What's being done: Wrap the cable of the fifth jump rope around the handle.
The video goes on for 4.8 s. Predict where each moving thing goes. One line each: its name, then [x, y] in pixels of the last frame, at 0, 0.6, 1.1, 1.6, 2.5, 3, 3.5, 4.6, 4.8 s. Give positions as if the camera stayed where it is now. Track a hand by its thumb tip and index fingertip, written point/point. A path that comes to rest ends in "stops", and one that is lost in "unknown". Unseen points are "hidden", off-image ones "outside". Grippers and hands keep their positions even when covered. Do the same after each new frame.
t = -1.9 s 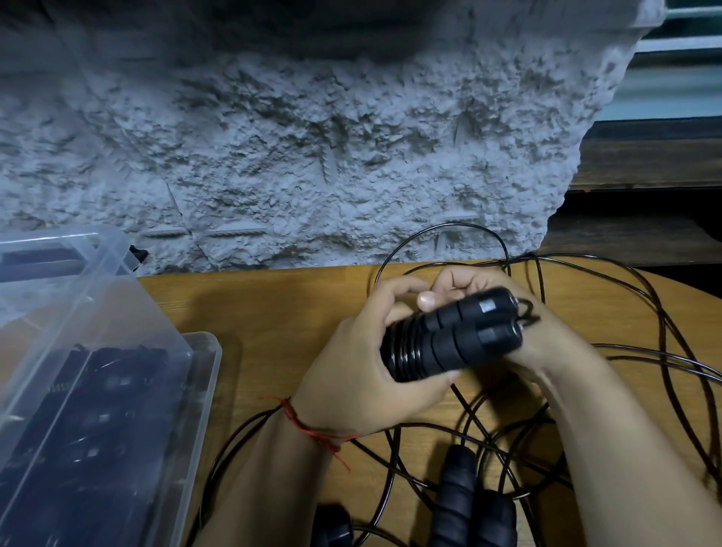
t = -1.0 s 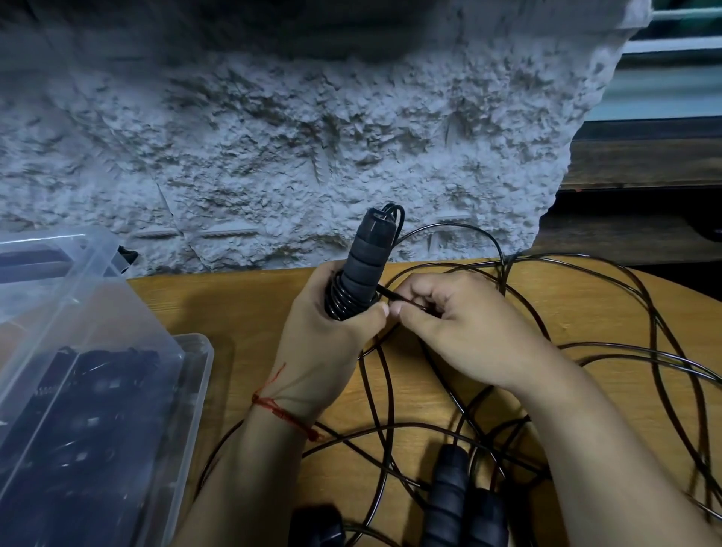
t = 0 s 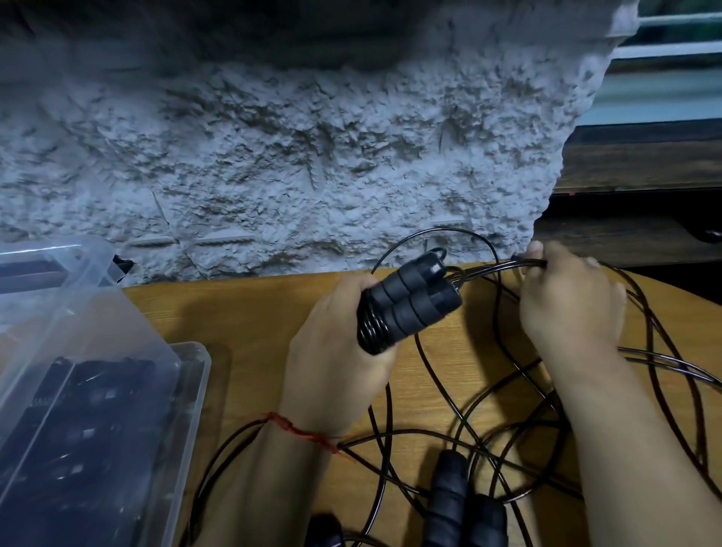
black jump rope with coiled cable: [400, 307] [407, 306] [353, 274] [360, 287] [412, 364] [447, 388] [458, 367] [370, 281] [371, 284]
left hand: [394, 333]/[383, 300] [405, 334]/[395, 294] [370, 311]/[353, 294] [367, 319]/[352, 289] [417, 390]/[414, 348] [442, 410]/[454, 322] [456, 386]/[479, 304] [387, 292]/[389, 285] [390, 313]/[376, 267]
right hand: [539, 256]/[535, 266] [586, 191]/[589, 240] [445, 309]/[451, 296] [383, 329]/[391, 334] [426, 340]/[422, 342] [447, 339]/[467, 339] [456, 364]/[472, 362] [415, 301]/[418, 320] [416, 315]/[426, 333]

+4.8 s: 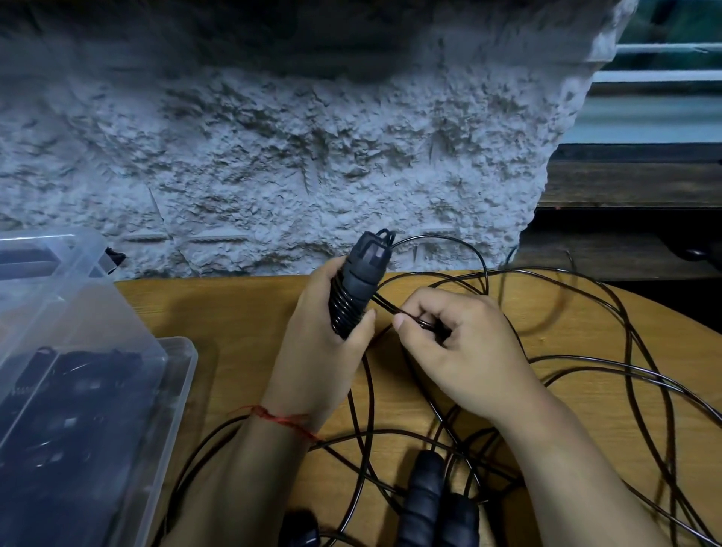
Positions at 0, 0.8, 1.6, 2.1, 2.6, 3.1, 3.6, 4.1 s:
black jump rope with coiled cable: [357, 286] [392, 355] [424, 375] [408, 332] [359, 295] [369, 295] [390, 335] [418, 372]
left hand: [374, 316]/[362, 270] [426, 370]/[408, 341] [410, 376]/[416, 331] [419, 346]/[417, 299] [351, 274]/[371, 289] [381, 323]/[367, 269] [412, 328]/[401, 335] [438, 375]/[426, 334]
right hand: [398, 317]/[408, 335] [400, 320]/[415, 313] [422, 316]/[445, 339] [422, 321]/[431, 339] [407, 309]/[407, 327] [401, 326]/[413, 339] [410, 305]/[418, 294] [428, 334]/[440, 344]

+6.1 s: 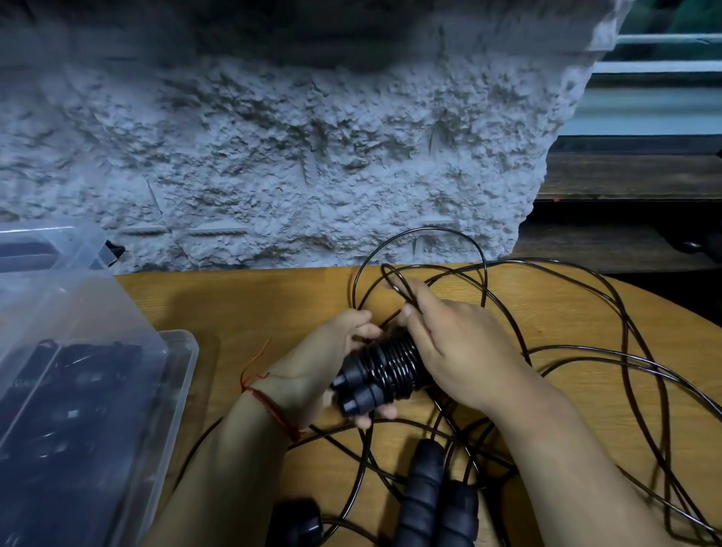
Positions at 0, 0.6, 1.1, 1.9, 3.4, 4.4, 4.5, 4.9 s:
black jump rope with coiled cable: [389, 369] [400, 335] [393, 339] [405, 345] [401, 350] [405, 344] [407, 345] [395, 356]
left hand: [374, 315]/[393, 340] [378, 320]/[381, 325] [389, 316]/[382, 331] [393, 325]/[385, 329] [384, 315]/[391, 320] [378, 320]/[381, 315] [374, 316]/[378, 314] [359, 286]/[358, 338]
right hand: [404, 310]/[388, 283] [424, 311]/[412, 303] [403, 305]/[407, 321] [416, 299]/[417, 327] [398, 320]/[410, 334] [383, 367]/[379, 296] [383, 380]/[379, 305] [378, 382]/[362, 330]

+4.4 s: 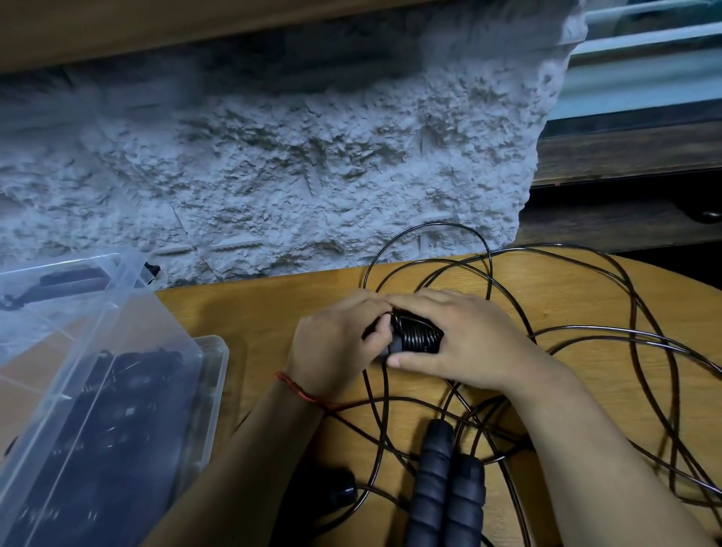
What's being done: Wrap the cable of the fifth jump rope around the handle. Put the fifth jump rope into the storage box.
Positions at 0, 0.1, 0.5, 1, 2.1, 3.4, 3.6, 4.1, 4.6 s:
black jump rope with coiled cable: [411, 335] [412, 336] [398, 346] [385, 333] [405, 336] [415, 315] [411, 307] [377, 261] [37, 226]
left hand: [383, 315]/[388, 310] [379, 312]/[384, 310] [360, 286]/[365, 332] [349, 267]/[356, 312] [357, 312]/[354, 327] [396, 328]/[398, 329] [358, 306]/[358, 284] [367, 284]/[361, 263] [78, 264]/[143, 226]
right hand: [390, 357]/[383, 293] [391, 369]/[384, 301] [384, 370]/[368, 325] [369, 359]/[365, 311] [388, 319]/[392, 320] [424, 265]/[408, 288] [425, 257]/[404, 277] [410, 191]/[368, 218] [157, 69]/[64, 132]

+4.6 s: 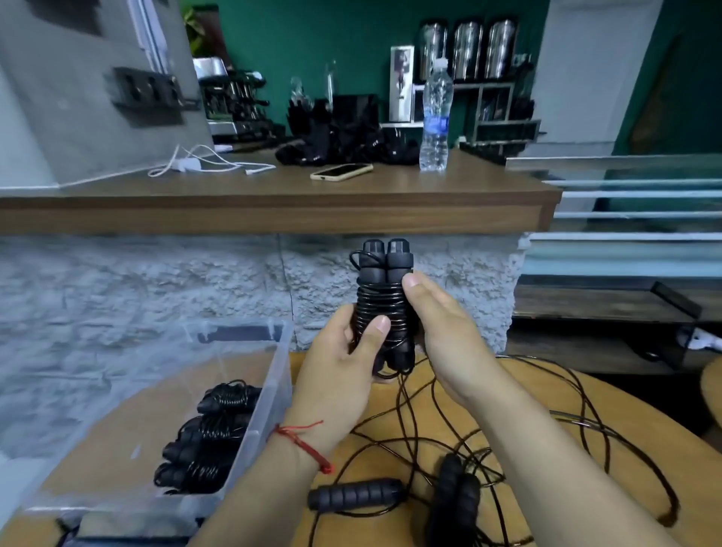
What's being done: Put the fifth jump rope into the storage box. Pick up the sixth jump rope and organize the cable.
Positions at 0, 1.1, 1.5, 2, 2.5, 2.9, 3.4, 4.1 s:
black jump rope with coiled cable: [384, 305] [172, 344] [191, 378] [201, 382] [199, 381] [215, 384] stops
left hand: [382, 313]/[388, 307] [79, 407]/[97, 382] [68, 423]/[91, 381] [84, 416]/[104, 382] [91, 425]/[114, 396] [128, 404]/[134, 400] [328, 417]/[327, 428] outside/[449, 519]
right hand: [407, 278]/[378, 285] [179, 383]/[184, 318] [212, 396]/[212, 370] [231, 378]/[226, 376] [215, 387]/[215, 364] [206, 357]/[218, 335] [424, 408]/[425, 376] outside

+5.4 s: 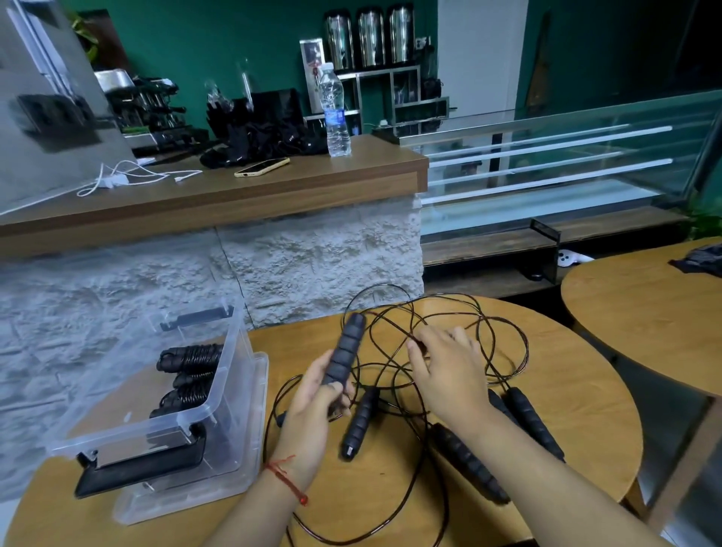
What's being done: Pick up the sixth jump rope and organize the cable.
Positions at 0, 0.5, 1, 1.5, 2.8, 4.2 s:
black jump rope with loose cable: [344, 359] [308, 327] [352, 357] [232, 304] [153, 212] [112, 196]
left hand: [338, 383]/[343, 352] [314, 353]/[312, 330] [381, 341]/[387, 342] [248, 269]/[238, 290] [179, 175]/[162, 199] [121, 140]/[114, 174]
right hand: [411, 343]/[413, 348] [432, 324]/[450, 355] [372, 366]/[392, 375] [426, 336]/[459, 351] [360, 348]/[383, 368] [458, 318]/[451, 326]

